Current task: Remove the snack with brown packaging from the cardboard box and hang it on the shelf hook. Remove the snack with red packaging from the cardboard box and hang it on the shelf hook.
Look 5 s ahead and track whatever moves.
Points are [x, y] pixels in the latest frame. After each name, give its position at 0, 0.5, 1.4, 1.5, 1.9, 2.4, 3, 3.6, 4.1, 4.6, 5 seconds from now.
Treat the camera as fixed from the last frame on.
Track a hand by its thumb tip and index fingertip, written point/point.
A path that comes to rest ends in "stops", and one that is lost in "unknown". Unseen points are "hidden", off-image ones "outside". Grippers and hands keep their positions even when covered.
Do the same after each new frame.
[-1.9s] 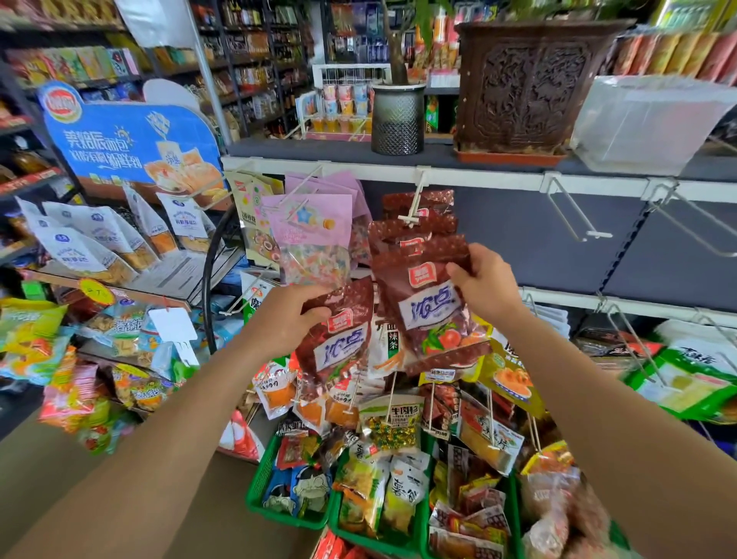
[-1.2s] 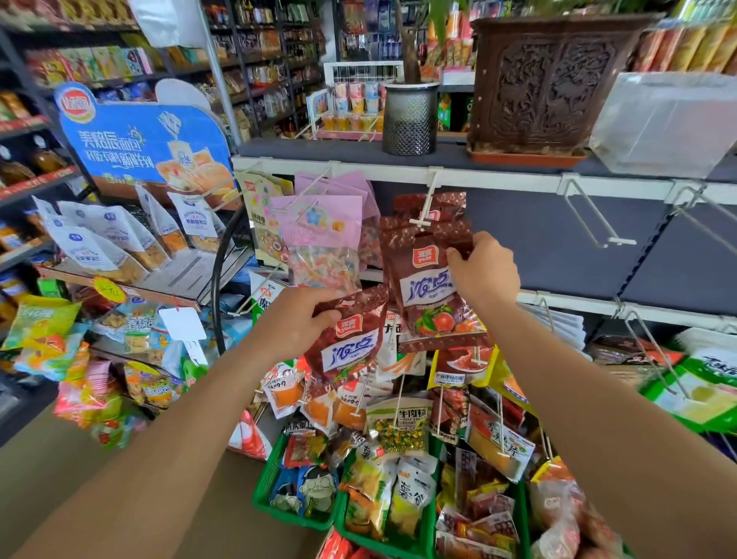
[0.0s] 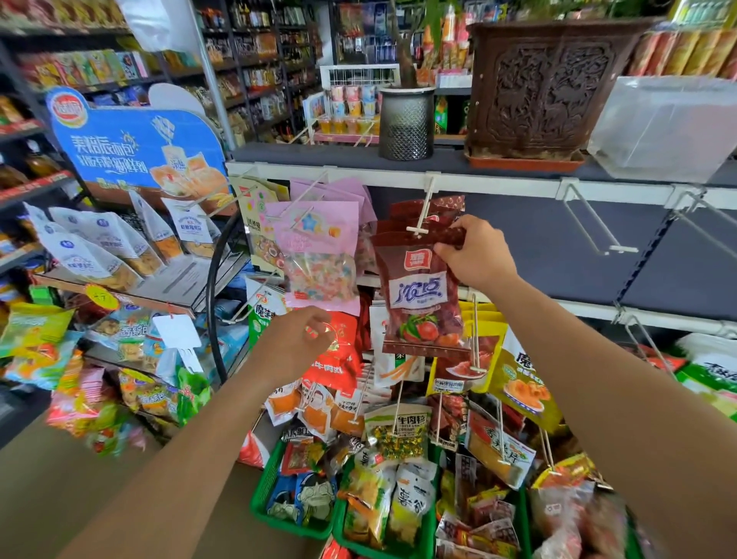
brown snack packet: [419, 290] [418, 290] [410, 274] [413, 263] [412, 257] [422, 263] [422, 263] [422, 263] hidden hidden hidden
left hand: [333, 332]/[331, 318] [342, 328]/[341, 315] [341, 308]/[341, 292] [341, 307]/[341, 289] [339, 316]/[336, 299] [347, 335]/[341, 304] [325, 403]/[298, 367] outside outside outside outside
right hand: [435, 244]/[446, 232] [441, 249]/[458, 235] [402, 304]/[394, 268] [408, 289]/[400, 255] [406, 283]/[399, 247] [422, 319]/[421, 285] [393, 373]/[390, 333] [380, 512]/[359, 474] outside outside outside

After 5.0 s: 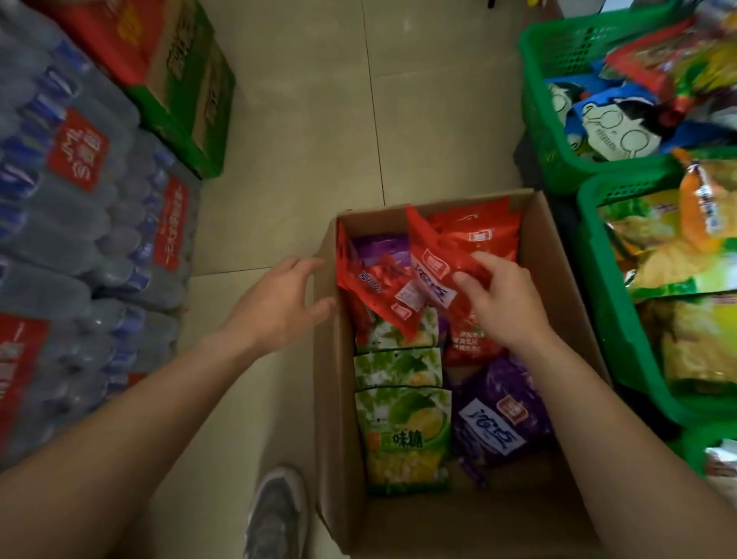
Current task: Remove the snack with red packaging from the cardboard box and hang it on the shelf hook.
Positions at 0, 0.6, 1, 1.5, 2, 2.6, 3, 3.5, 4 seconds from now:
red snack packet: [441, 271] [393, 353] [317, 324] [304, 313] [367, 303] [333, 358] hidden hidden hidden
red snack packet: [386, 293] [386, 293] [385, 300] [387, 284] [427, 340] [383, 335] [230, 322] [240, 342] [253, 304]
red snack packet: [344, 256] [344, 256] [344, 256] [344, 256] [344, 256] [344, 256] [344, 256] [373, 286] [384, 279]
left hand: [334, 300]/[322, 260] [371, 341]/[367, 323] [278, 303]/[282, 281] [249, 273]/[260, 268] [349, 262]/[365, 261] [358, 290]/[359, 280] [187, 283]/[185, 271] [202, 302]/[204, 291] [204, 264]/[214, 251]
right hand: [455, 272]/[452, 270] [450, 321]/[443, 315] [396, 330]/[407, 289] [420, 274]/[409, 268] [449, 295]/[431, 298] [392, 271]/[387, 260] [381, 290]/[359, 270] [404, 280]/[404, 258] [422, 245]/[408, 242]

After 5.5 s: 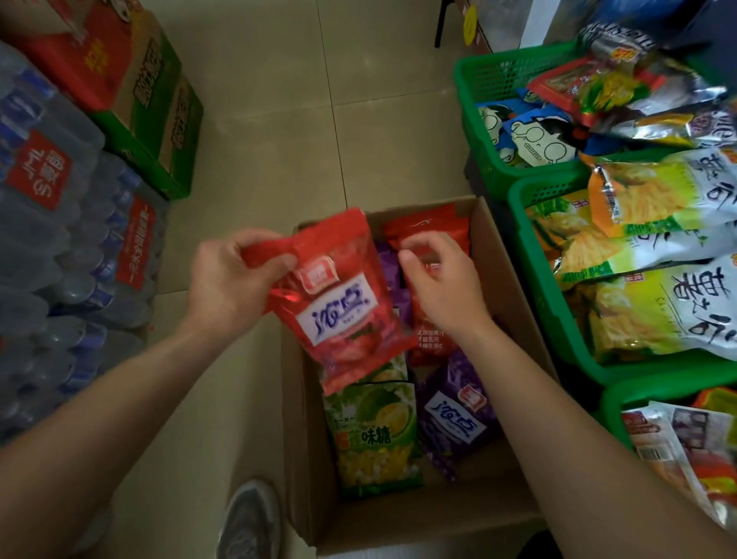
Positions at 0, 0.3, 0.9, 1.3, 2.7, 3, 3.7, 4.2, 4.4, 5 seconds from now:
red snack packet: [336, 302] [270, 268] hidden hidden hidden hidden hidden hidden hidden hidden
left hand: [296, 257]/[291, 241] [231, 235]/[222, 219] [155, 181]/[148, 156] unknown
right hand: [402, 253]/[400, 245] [392, 324]/[392, 303] [369, 315]/[372, 304] unknown

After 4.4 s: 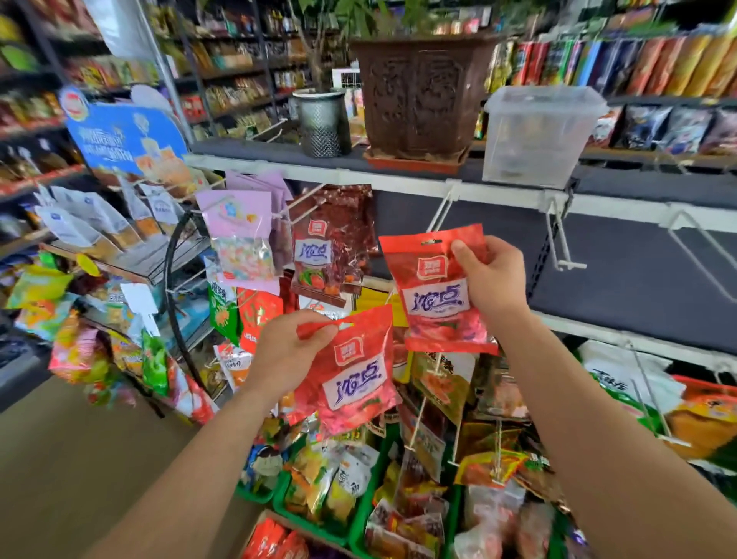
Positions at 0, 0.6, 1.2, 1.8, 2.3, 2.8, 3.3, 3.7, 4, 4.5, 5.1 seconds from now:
red snack packet: hidden hidden hidden hidden [323, 348] [327, 344] [344, 333] [376, 339] [417, 297] [419, 300] [422, 277]
red snack packet: [352, 371] [337, 363] [341, 353] [355, 365] [388, 346] [427, 288] [418, 279] [421, 264] hidden hidden hidden
red snack packet: [438, 292] [420, 294] [407, 276] [403, 273] [403, 273] [403, 273] hidden hidden hidden hidden hidden
left hand: [334, 324]/[336, 326] [323, 317]/[325, 320] [331, 307]/[333, 307] [352, 314]/[345, 314] [336, 300]/[339, 298] [328, 301]/[331, 303] [346, 293]/[350, 294] [368, 291]/[373, 287] [337, 300]/[338, 288] [334, 323]/[337, 315] [343, 331]/[340, 315]
right hand: [455, 240]/[455, 253] [453, 247]/[452, 261] [450, 266]/[469, 265] [392, 326]/[400, 320] [421, 299]/[430, 300] [461, 249]/[472, 249] [452, 277]/[470, 269] [405, 303]/[411, 295] [444, 259]/[450, 260] [447, 256]/[456, 263] [415, 318]/[411, 276]

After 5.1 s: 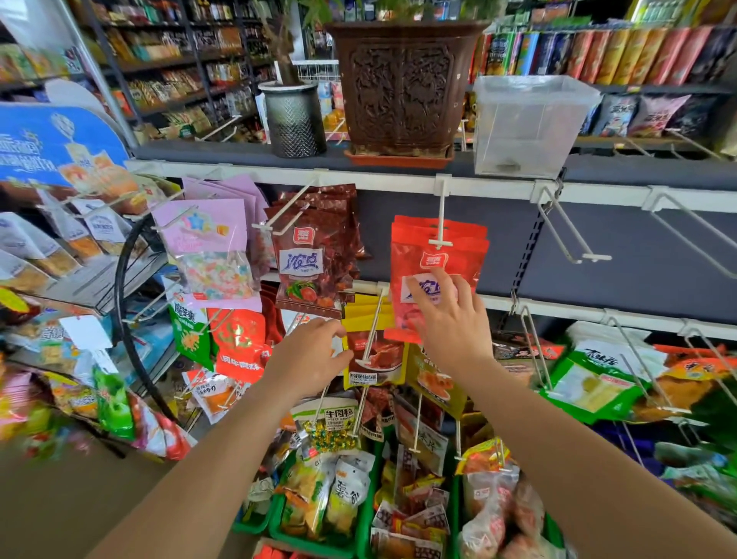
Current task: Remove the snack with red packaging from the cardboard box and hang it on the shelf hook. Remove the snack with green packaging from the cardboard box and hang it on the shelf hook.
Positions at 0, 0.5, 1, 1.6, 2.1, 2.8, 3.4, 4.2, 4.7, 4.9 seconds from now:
red snack packet: [431, 280] [436, 248] [432, 258] [432, 258] hidden hidden hidden hidden hidden hidden
left hand: [353, 347]/[345, 330] [333, 340]/[327, 322] [274, 373]/[270, 349] [177, 492]/[166, 477] outside outside outside outside outside outside
right hand: [424, 323]/[417, 279] [428, 297]/[423, 254] [369, 340]/[364, 299] [274, 407]/[263, 369] [308, 554]/[286, 522] outside outside outside outside outside

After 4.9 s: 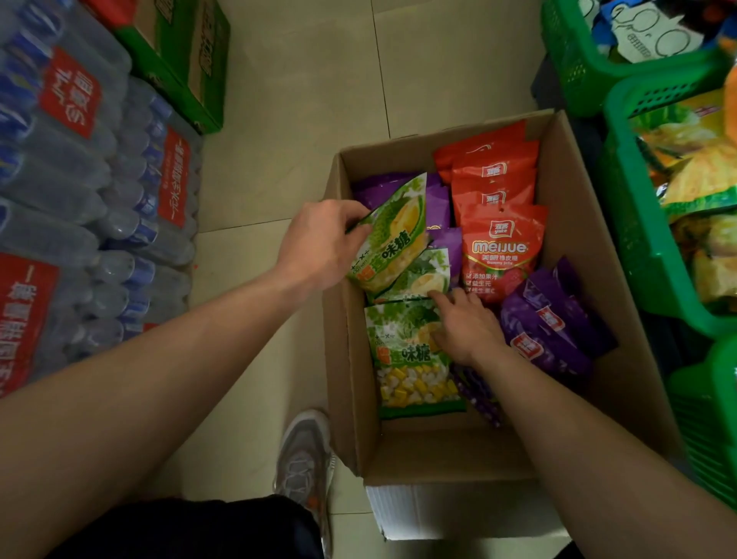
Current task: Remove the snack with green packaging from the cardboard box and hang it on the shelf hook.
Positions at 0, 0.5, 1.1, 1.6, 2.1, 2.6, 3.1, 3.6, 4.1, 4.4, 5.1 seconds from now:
green snack packet: [391, 236] [390, 240] hidden hidden [393, 89] [410, 113] hidden hidden hidden hidden hidden
green snack packet: [410, 355] [413, 362] [432, 287] [419, 285] [377, 185] [388, 208] [426, 227] hidden hidden hidden hidden
green snack packet: [417, 280] [417, 280] [417, 280] [417, 280] [417, 280] [406, 331] [426, 288] [431, 282] [435, 281] [437, 284] hidden
left hand: [368, 220]/[374, 225] [372, 231]/[379, 233] [428, 247]/[426, 260] [410, 237]/[411, 243] [345, 151]/[338, 171] [364, 161]/[368, 169] [411, 215]/[413, 222] [427, 236]/[432, 239] [433, 243]/[434, 240] [429, 245]/[430, 240] unknown
right hand: [435, 331]/[434, 291] [433, 325]/[426, 318] [461, 243]/[461, 239] [436, 230]/[446, 225] [423, 295]/[451, 250] [438, 315]/[424, 288] [447, 267]/[452, 262] [447, 240]/[460, 239] [451, 235]/[466, 233] [470, 245]/[494, 234] unknown

